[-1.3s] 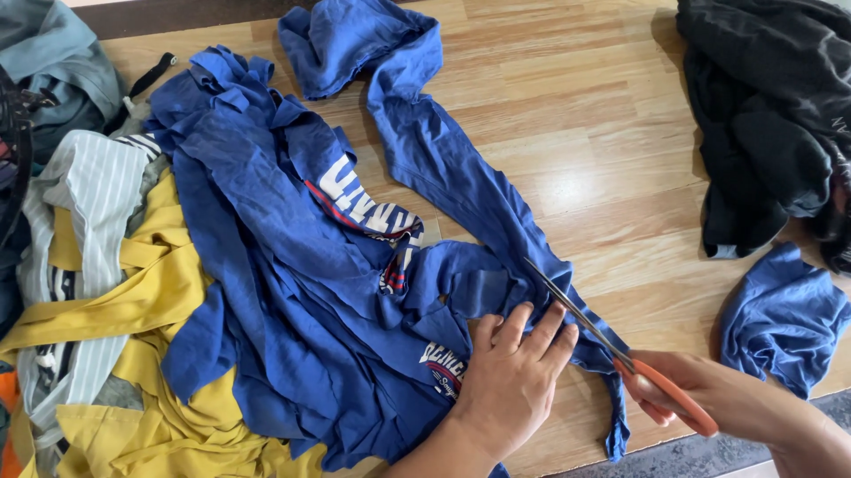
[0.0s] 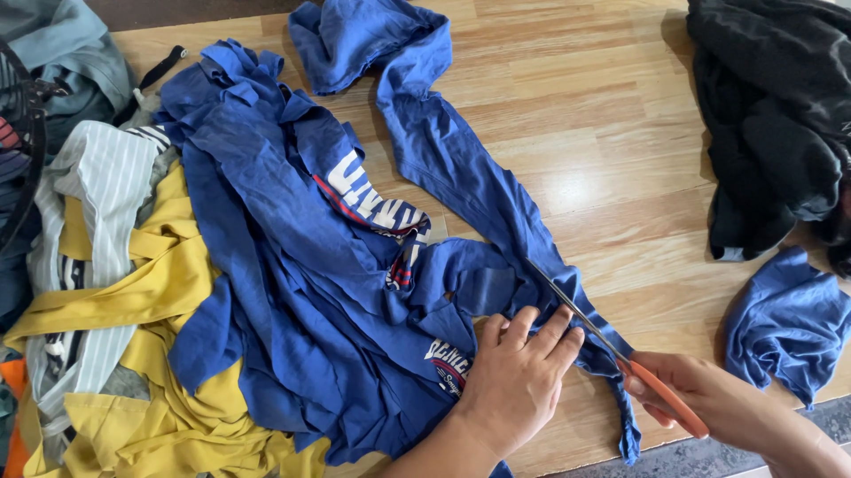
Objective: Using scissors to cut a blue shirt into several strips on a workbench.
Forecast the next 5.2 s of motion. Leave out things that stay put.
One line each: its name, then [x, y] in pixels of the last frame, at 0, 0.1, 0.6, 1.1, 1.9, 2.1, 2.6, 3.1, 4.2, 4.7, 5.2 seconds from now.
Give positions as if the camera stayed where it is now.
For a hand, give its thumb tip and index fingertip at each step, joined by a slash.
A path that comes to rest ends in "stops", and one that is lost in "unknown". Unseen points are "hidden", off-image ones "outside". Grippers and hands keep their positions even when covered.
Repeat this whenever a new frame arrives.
orange-handled scissors: [621, 358] [624, 359] [619, 360] [625, 358] [614, 352] [627, 352] [608, 345] [620, 359] [624, 351] [598, 335] [588, 325]
left hand: [560, 375]/[577, 332] [560, 374]/[573, 332] [557, 373]/[557, 335] [551, 368]/[549, 328] [548, 364]/[543, 315] [543, 358]/[538, 297] [544, 362]/[531, 294] [544, 359]/[531, 296] [548, 368]/[539, 303] stops
right hand: [614, 376]/[638, 403] [619, 373]/[646, 403] [620, 380]/[633, 405] [622, 372]/[650, 403] [611, 372]/[633, 396] [629, 363]/[647, 399] [612, 365]/[626, 389] [617, 373]/[636, 406] [622, 365]/[640, 391] [601, 348]/[623, 381] [589, 340]/[614, 371]

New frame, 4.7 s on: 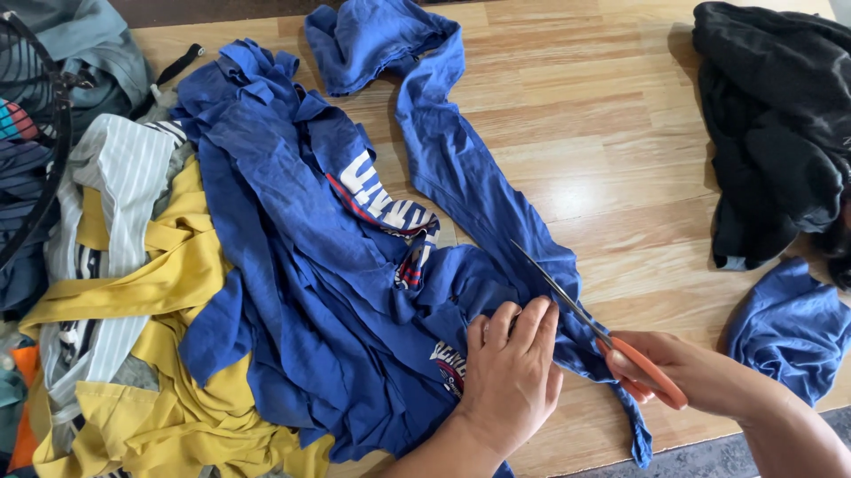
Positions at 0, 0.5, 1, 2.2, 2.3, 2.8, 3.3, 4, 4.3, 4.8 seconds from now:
orange-handled scissors: [604, 336] [594, 326] [582, 312] [543, 262] [545, 263] [528, 249] [515, 239] [617, 321] [612, 315] [622, 324]
long blue shirt piece: [491, 203] [490, 203] [492, 203] [489, 198] [488, 198] [481, 196] [476, 197] [512, 216] stops
left hand: [558, 373]/[553, 304] [558, 369]/[552, 307] [558, 370]/[553, 311] [556, 370]/[553, 317] [557, 369]/[553, 317] [557, 369]/[554, 319] [558, 369]/[557, 326] [528, 295]/[531, 279] [517, 287]/[507, 260] [518, 281]/[504, 248]
right hand: [607, 349]/[628, 382] [596, 340]/[619, 372] [583, 328]/[613, 360] [545, 278]/[580, 306] [547, 279]/[584, 306] [527, 265]/[563, 292] [512, 254]/[549, 285] [627, 347]/[639, 364] [618, 327]/[636, 357] [635, 340]/[639, 366]

